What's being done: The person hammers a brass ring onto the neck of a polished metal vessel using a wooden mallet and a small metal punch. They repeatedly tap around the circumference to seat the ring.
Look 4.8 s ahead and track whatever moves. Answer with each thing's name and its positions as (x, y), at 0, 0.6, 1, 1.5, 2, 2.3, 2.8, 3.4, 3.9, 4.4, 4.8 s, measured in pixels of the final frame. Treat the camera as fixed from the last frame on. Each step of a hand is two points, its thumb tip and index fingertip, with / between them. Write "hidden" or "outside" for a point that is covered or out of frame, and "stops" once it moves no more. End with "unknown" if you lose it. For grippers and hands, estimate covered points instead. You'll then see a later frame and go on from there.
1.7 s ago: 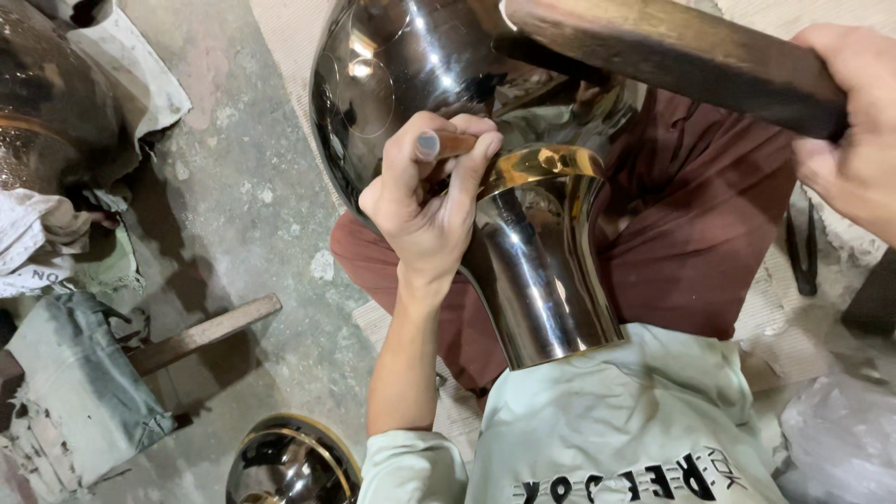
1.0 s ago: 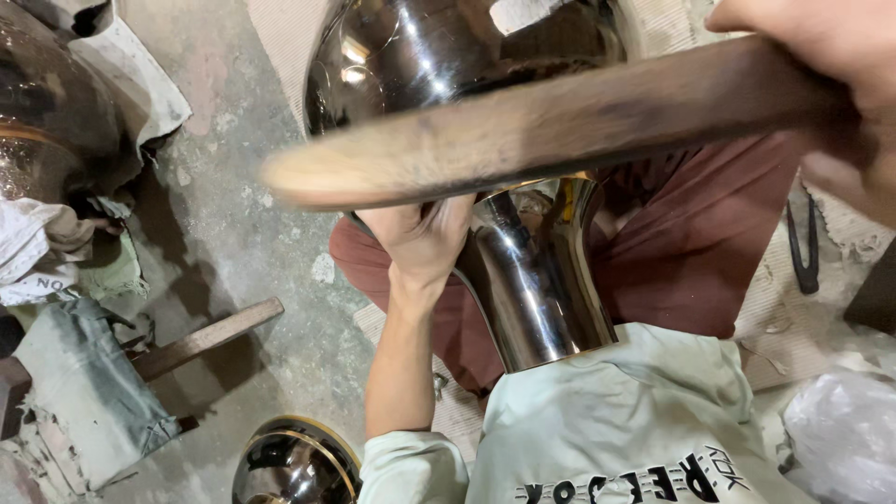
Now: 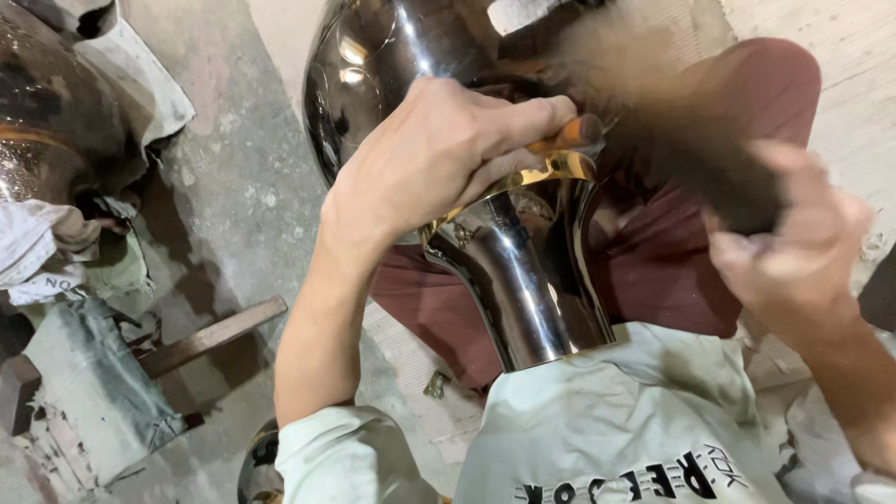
wooden mallet stick: (693, 151) (673, 151) (741, 170) (783, 151) (727, 135) (727, 119) (711, 83) (579, 108) (584, 91) (656, 104) (675, 121)
orange-handled metal punch: (563, 136) (585, 124) (591, 132) (591, 128) (573, 117) (556, 111) (461, 135) hidden hidden (539, 128) (586, 128)
left hand: (538, 162)/(558, 120) (560, 137)/(612, 101) (563, 139)/(615, 105) (568, 148)/(609, 102) (560, 144)/(586, 87) (543, 134)/(561, 81) (498, 129)/(466, 110) (473, 153)/(452, 147) (500, 146)/(486, 125) (553, 138)/(553, 112) (554, 138)/(594, 108)
right hand: (719, 190)/(758, 153) (672, 206)/(705, 190) (678, 214)/(705, 205) (716, 197)/(750, 168) (757, 189)/(783, 149) (753, 176)/(772, 116) (775, 138)/(772, 70) (794, 132)/(760, 69) (732, 112)/(709, 46) (735, 160)/(756, 114) (701, 169)/(734, 146)

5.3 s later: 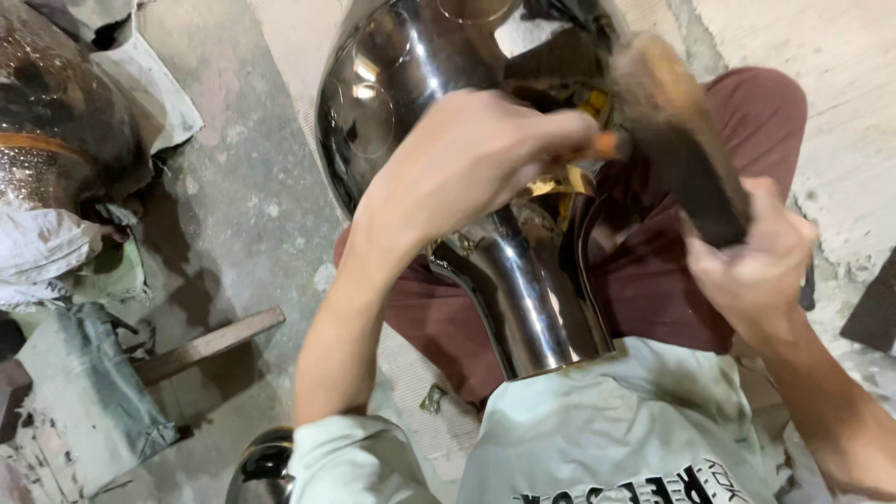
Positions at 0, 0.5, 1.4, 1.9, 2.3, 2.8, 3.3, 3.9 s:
wooden mallet stick: (692, 161) (667, 250) (647, 256) (647, 256) (705, 230) (686, 156) (790, 161) (702, 103)
orange-handled metal punch: (595, 146) (455, 343) (484, 319) (455, 297) (454, 155) (477, 148) (522, 177) (481, 156)
polished metal vessel with brass ring: (487, 119) (487, 119) (464, 138) (459, 121) stops
left hand: (557, 155)/(593, 139) (505, 313)/(472, 304) (531, 325)/(508, 301) (497, 299)/(482, 280) (471, 171)/(461, 122) (479, 173)/(483, 130) (492, 191)/(531, 160) (481, 177)/(474, 134)
right hand: (687, 213)/(723, 208) (644, 296)/(689, 241) (596, 305)/(536, 308) (636, 312)/(625, 260) (678, 264)/(705, 249) (731, 207)/(755, 177) (764, 187)/(802, 169) (779, 163)/(783, 137)

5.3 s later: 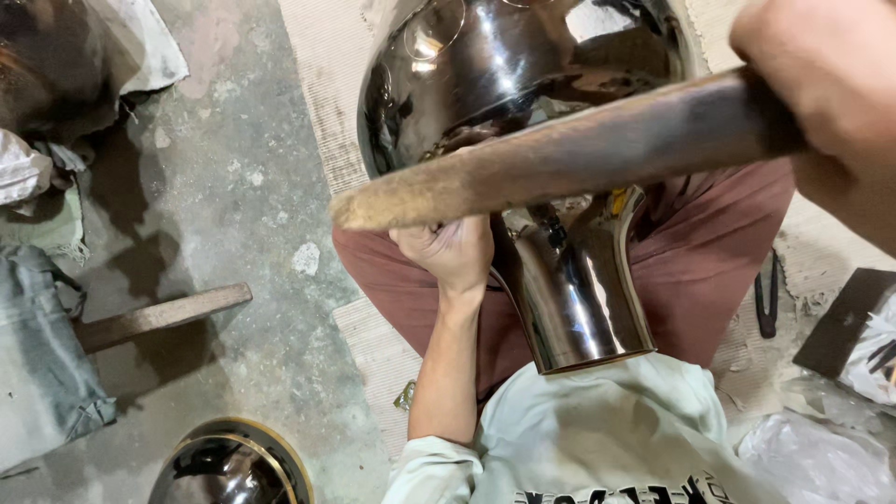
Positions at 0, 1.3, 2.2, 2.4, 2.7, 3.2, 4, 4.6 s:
wooden mallet stick: (630, 140) (610, 118) (744, 141) (712, 146) (721, 157) (729, 194) (814, 114) (739, 85)
orange-handled metal punch: hidden hidden (584, 170) (596, 155) (617, 129) (642, 148) (590, 126) (484, 154)
left hand: (472, 183)/(461, 191) (495, 166)/(494, 167) (543, 177)/(582, 147) (562, 154)/(590, 127) (585, 155)/(635, 89) (600, 141)/(659, 128) (569, 153)/(592, 101) (532, 138)/(495, 128)
right hand: (744, 106)/(717, 54) (775, 136)/(751, 83) (723, 189)/(760, 149) (727, 195)/(767, 171) (728, 225)/(755, 194) (745, 223)/(767, 220) (772, 179)/(789, 162) (779, 138)/(796, 94)

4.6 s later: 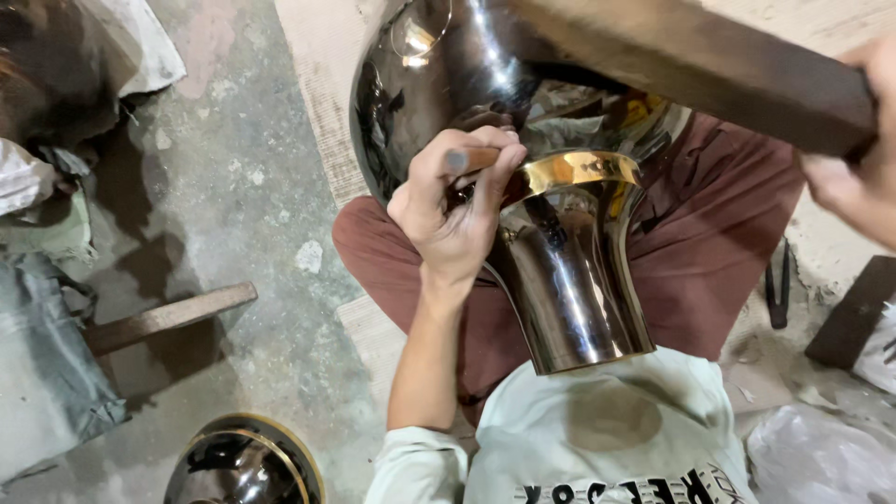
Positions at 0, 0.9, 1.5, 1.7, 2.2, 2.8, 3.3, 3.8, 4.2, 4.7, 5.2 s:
wooden mallet stick: (742, 77) (609, 136) (683, 67) (709, 117) (766, 146) (754, 143) (833, 163) (751, 161) (791, 126) (748, 86) (721, 68)
orange-handled metal punch: (473, 160) (512, 145) (538, 135) (561, 136) (625, 138) (638, 124) (667, 136) (651, 137) (621, 119) (496, 155) (491, 154)
left hand: (522, 142)/(482, 133) (494, 172)/(469, 157) (546, 148)/(539, 135) (554, 149)/(561, 121) (588, 164)/(622, 120) (590, 150)/(654, 97) (617, 145)/(691, 107) (603, 140)/(680, 111) (595, 144)/(629, 94) (540, 139)/(499, 120) (531, 140)/(491, 135)
right hand: (785, 130)/(802, 85) (737, 123)/(715, 59) (785, 148)/(803, 79) (790, 189)/(815, 124) (761, 188)/(798, 157) (747, 212)/(782, 179) (753, 214)/(794, 199) (781, 206)/(808, 203) (819, 202)/(827, 160) (830, 135)/(857, 112) (852, 115)/(877, 37)

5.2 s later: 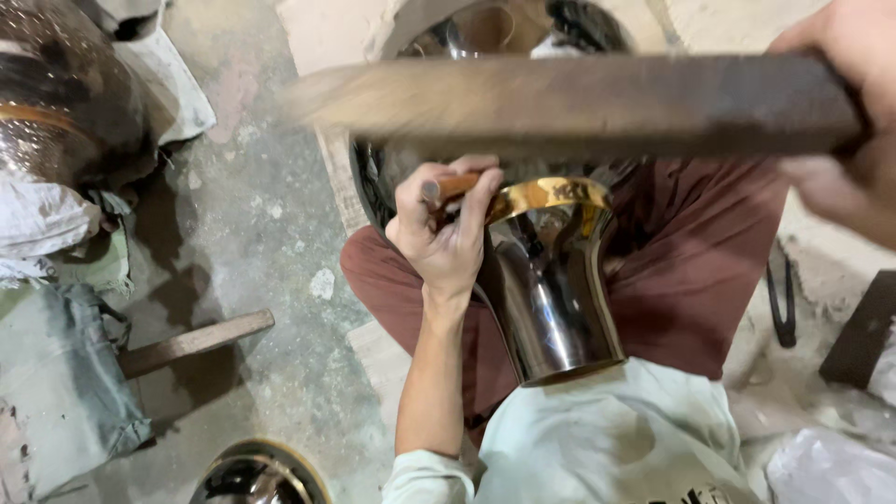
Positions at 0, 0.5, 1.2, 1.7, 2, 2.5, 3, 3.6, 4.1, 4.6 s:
wooden mallet stick: (644, 105) (549, 148) (645, 111) (640, 140) (645, 150) (676, 149) (676, 166) (699, 141) (666, 135) (708, 84)
orange-handled metal punch: (454, 186) hidden hidden hidden (569, 157) (587, 132) (587, 147) (582, 137) (523, 146) (471, 153)
left hand: (488, 173)/(452, 171) (486, 178)/(466, 165) (529, 166)/(519, 140) (548, 172)/(557, 145) (554, 175)/(578, 147) (571, 160)/(604, 116) (572, 164)/(621, 126) (559, 158)/(588, 119) (529, 152)/(537, 116) (503, 142)/(474, 137)
right hand: (759, 139)/(760, 75) (674, 95)/(700, 70) (719, 138)/(731, 114) (693, 169)/(695, 159) (667, 181)/(686, 166) (673, 211)/(685, 195) (693, 194)/(706, 189) (716, 177)/(716, 170) (721, 169)/(731, 133) (752, 110)/(771, 82)

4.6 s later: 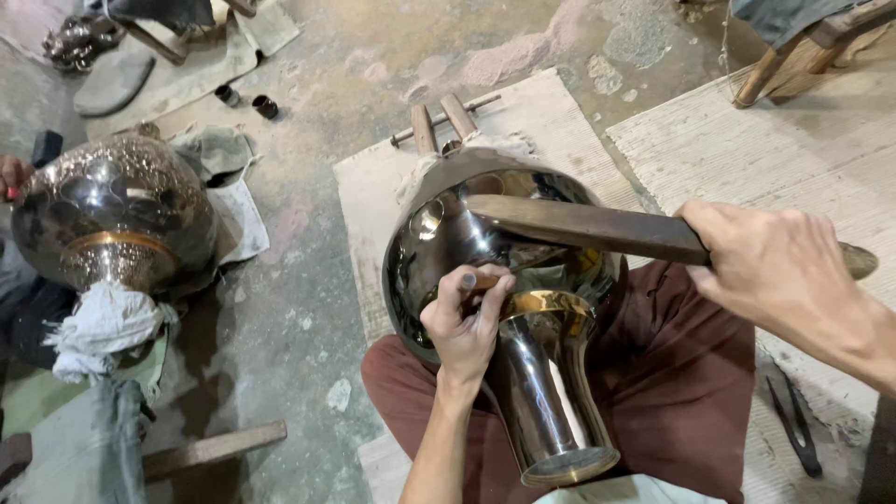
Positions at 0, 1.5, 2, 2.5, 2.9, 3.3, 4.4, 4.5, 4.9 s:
wooden mallet stick: (658, 235) (617, 265) (631, 282) (677, 264) (642, 265) (652, 214) (636, 380) (651, 378) (650, 387)
orange-handled metal punch: (480, 280) (544, 273) (564, 284) (334, 240) (351, 259) (367, 297) (531, 458) (533, 469) (497, 431)
polished metal vessel with brass ring: (508, 273) (508, 273) (508, 273) (508, 273) (497, 263) (488, 264) (499, 274) (497, 275) (495, 284)
left hand: (504, 273)/(482, 269) (547, 281)/(553, 260) (552, 296)/(568, 277) (354, 228)/(341, 222) (349, 235)/(351, 232) (370, 274)/(381, 262) (536, 443)/(528, 453) (533, 460)/(527, 466) (512, 457)/(500, 435)
right hand: (694, 254)/(703, 235) (665, 286)/(670, 272) (648, 313)/(659, 307) (641, 272)/(632, 273) (625, 241)/(606, 274) (620, 250)/(626, 234) (623, 446)/(625, 417) (627, 455)/(626, 430) (632, 466)/(638, 442)

